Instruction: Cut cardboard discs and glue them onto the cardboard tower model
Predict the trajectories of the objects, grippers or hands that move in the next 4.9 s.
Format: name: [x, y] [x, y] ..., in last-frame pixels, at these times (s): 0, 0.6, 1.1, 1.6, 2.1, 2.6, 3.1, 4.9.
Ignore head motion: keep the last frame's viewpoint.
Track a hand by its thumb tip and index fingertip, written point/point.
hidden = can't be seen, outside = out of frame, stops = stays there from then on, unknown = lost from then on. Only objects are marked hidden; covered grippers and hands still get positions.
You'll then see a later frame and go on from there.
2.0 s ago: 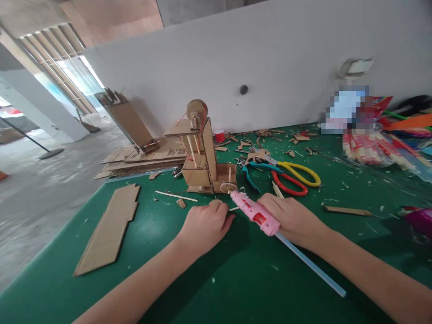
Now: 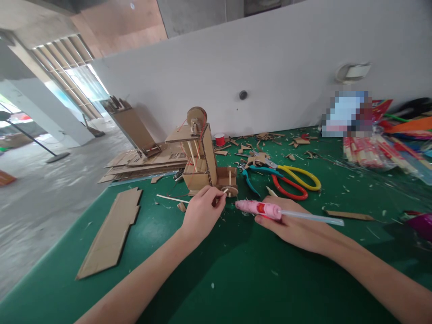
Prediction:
right hand: [258, 214]/[266, 219] [274, 235]/[284, 229] [278, 180]/[266, 186] [239, 185]/[230, 189] [239, 186]/[231, 190] [235, 188]/[230, 190] [230, 190]/[225, 189] [230, 191]/[227, 191]

